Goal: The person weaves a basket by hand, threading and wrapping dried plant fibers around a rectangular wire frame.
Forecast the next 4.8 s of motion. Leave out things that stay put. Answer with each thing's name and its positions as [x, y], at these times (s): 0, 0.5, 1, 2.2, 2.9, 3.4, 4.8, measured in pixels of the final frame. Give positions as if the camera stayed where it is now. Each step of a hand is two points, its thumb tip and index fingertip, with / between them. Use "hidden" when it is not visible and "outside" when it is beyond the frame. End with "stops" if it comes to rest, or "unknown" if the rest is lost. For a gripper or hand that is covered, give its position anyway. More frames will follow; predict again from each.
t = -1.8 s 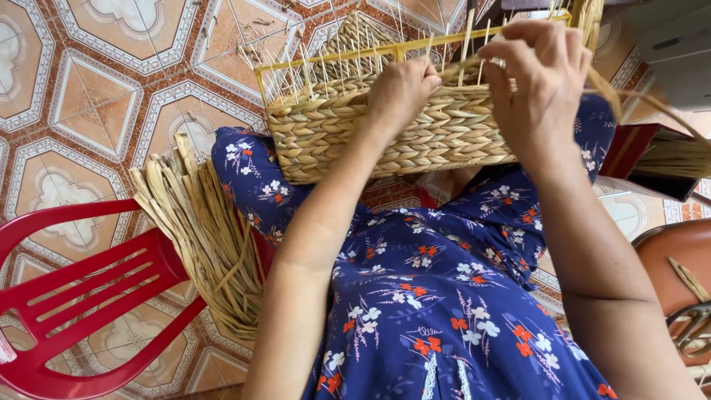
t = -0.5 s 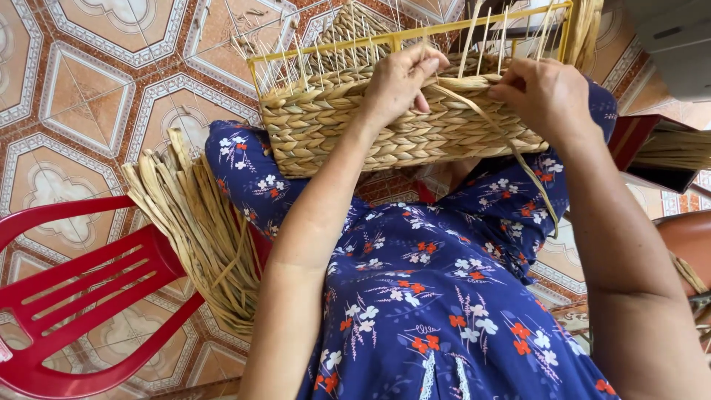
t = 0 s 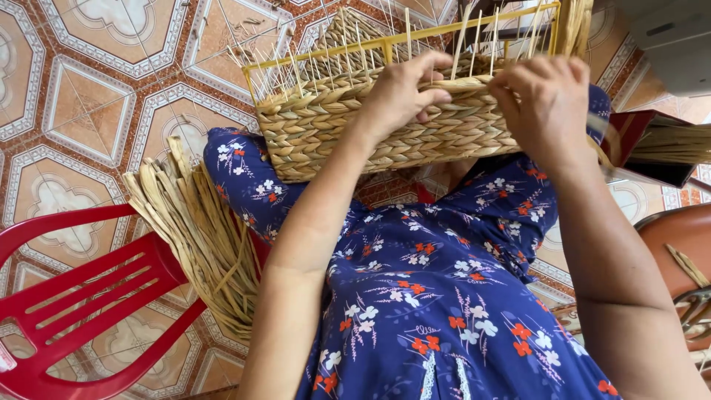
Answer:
left hand: [447, 88]/[446, 69] [442, 89]/[440, 89] [452, 75]/[456, 75] [270, 132]/[242, 119] [263, 152]/[244, 134] [216, 242]/[212, 236] outside
right hand: [492, 91]/[494, 88] [465, 69]/[464, 68] [497, 79]/[511, 68] [541, 67]/[528, 69] [537, 75]/[524, 73] [528, 70]/[518, 64] [534, 82]/[530, 72]

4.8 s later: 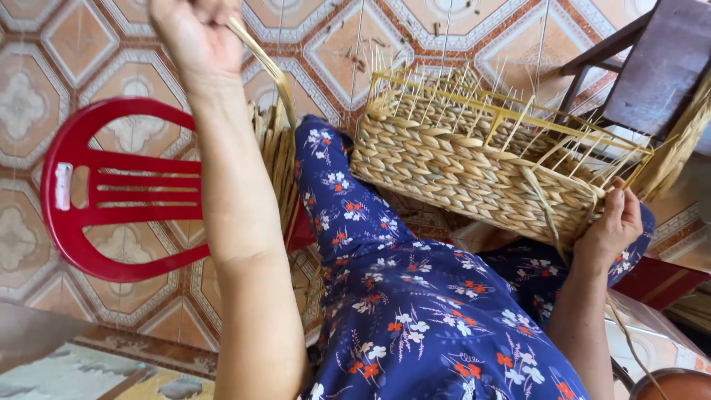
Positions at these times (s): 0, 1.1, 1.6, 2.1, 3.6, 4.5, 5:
woven basket with yellow wire frame: [489, 156] [482, 149] [482, 149] [489, 150] [477, 145] stops
long dried fiber strand: [267, 67] [539, 129] [601, 159] [589, 180] [670, 233] [676, 241] [674, 287]
left hand: outside [391, 41]/[394, 29] [401, 65]/[408, 46] [512, 158]/[514, 151] [519, 158]/[518, 153] [531, 155]/[528, 153] [537, 157]/[539, 157]
right hand: [619, 189]/[617, 180] [695, 231]/[677, 222] unknown

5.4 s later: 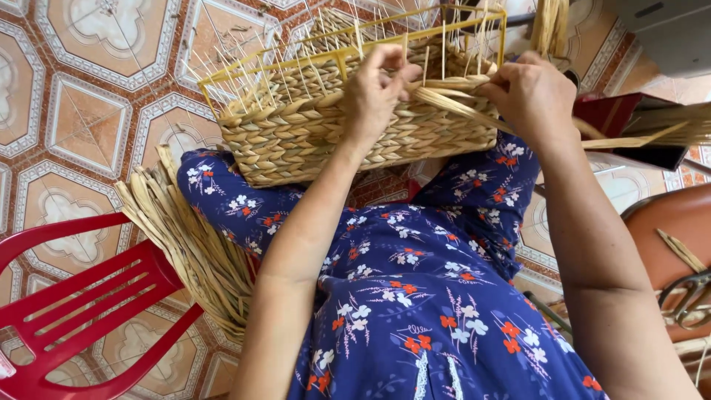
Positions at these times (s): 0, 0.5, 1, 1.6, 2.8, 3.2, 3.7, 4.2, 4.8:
long dried fiber strand: [594, 143] [595, 86] [510, 33] [538, 91] [509, 40] [494, 29] [550, 83] [516, 91] [523, 25]
left hand: [412, 72]/[411, 67] [442, 91]/[441, 90] [428, 80]/[430, 78] [444, 76]/[450, 76] [448, 78]/[445, 79] [454, 69]/[455, 70] [469, 72]/[473, 77] [432, 73]/[434, 66] [462, 72]/[456, 71]
right hand: [482, 91]/[493, 86] [470, 88]/[477, 85] [450, 63]/[445, 54] [493, 87]/[509, 73] [469, 79]/[469, 76] [509, 67]/[502, 70] [490, 100]/[504, 72] [519, 96]/[526, 96] [493, 79]/[490, 73]

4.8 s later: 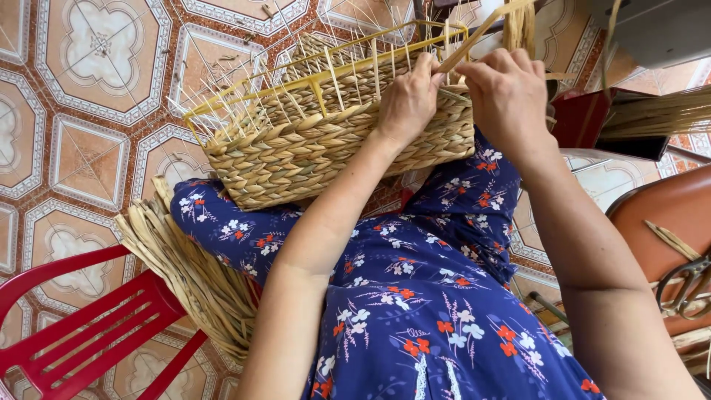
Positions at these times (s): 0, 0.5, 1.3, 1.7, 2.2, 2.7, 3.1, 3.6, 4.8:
long dried fiber strand: [494, 20] [554, 36] [494, 80] [543, 82] [442, 5] [463, 23] [455, 21] [487, 91] hidden
left hand: [441, 71]/[435, 70] [444, 75]/[444, 76] [442, 72]/[436, 58] [484, 87]/[484, 66] [476, 84]/[465, 79] [473, 71]/[473, 69] [428, 56]/[437, 47] [196, 163]/[190, 156] [468, 49]/[461, 35]
right hand: [468, 76]/[465, 70] [466, 67]/[466, 69] [487, 107]/[508, 83] [518, 78]/[520, 74] [476, 57]/[485, 44] [482, 54]/[487, 40] [487, 49]/[479, 54] [504, 47]/[503, 52] [470, 57]/[469, 47]

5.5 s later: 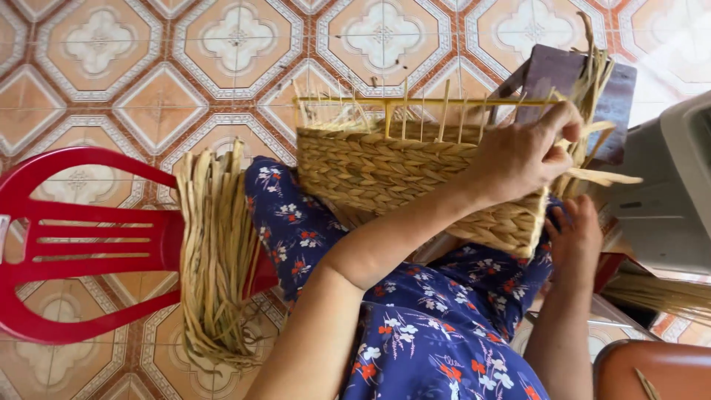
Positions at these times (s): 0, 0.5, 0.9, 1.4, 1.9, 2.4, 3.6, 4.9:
woven basket with yellow wire frame: [422, 167] [461, 189] [443, 191] [441, 186] [428, 193] [436, 183] [436, 188] [443, 186]
long dried fiber strand: [589, 176] [474, 161] [453, 192] [463, 183] [439, 243] [427, 206] [463, 199] [418, 190]
left hand: [561, 147]/[564, 135] [382, 155]/[394, 136] [352, 185]/[354, 168] [356, 182]/[354, 164] [343, 180]/[343, 173] [346, 179]/[345, 170] [355, 175]/[359, 173] [375, 179]/[382, 176]
right hand: [582, 203]/[581, 193] [529, 243]/[541, 217] [496, 249]/[516, 230] [494, 241]/[514, 224] [487, 240]/[513, 215] [388, 191]/[381, 168] [383, 242]/[371, 225] [429, 198]/[437, 195]

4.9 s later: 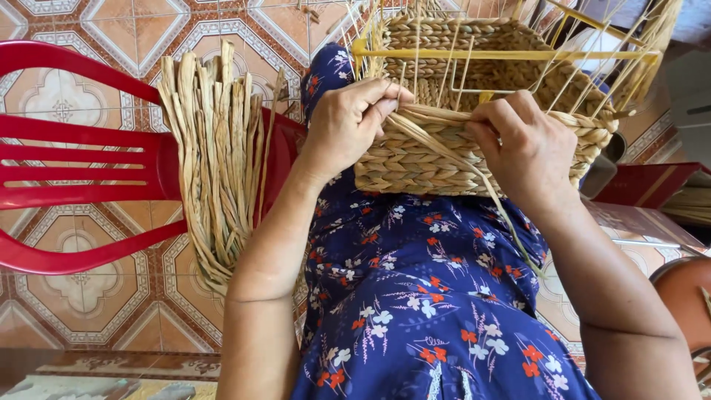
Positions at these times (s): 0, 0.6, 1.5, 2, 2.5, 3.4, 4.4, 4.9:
long dried fiber strand: [455, 116] [440, 124] [488, 134] [468, 74] [493, 125] [508, 129] [536, 73] [472, 118]
left hand: [399, 104]/[408, 99] [403, 109]/[401, 103] [398, 107]/[390, 98] [397, 97]/[392, 90] [424, 109]/[425, 104] [413, 106]/[409, 78] [434, 100]/[433, 88] [450, 107]/[454, 100]
right hand: [469, 126]/[479, 121] [465, 141]/[465, 135] [445, 90]/[445, 88] [464, 113]/[456, 113] [520, 136]/[541, 123] [454, 177]/[473, 154] [438, 136]/[439, 127] [466, 125]/[486, 117]

